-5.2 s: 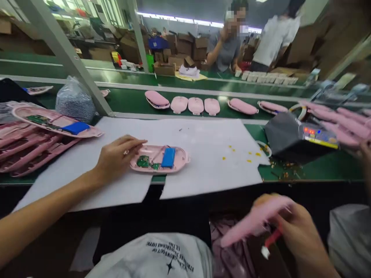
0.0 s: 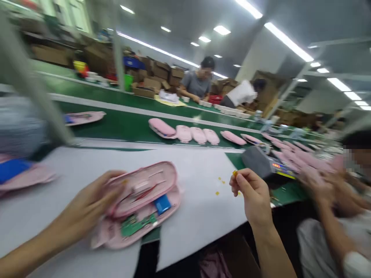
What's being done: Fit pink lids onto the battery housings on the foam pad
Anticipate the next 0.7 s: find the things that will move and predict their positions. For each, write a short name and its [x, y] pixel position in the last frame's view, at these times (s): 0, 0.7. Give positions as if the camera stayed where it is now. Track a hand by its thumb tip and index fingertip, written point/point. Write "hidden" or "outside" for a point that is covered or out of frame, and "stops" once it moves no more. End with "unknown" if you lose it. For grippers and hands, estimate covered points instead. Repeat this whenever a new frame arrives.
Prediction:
small yellow tape piece: [235, 175] [104, 220]
right hand: [236, 177]/[233, 180] [113, 212]/[117, 219]

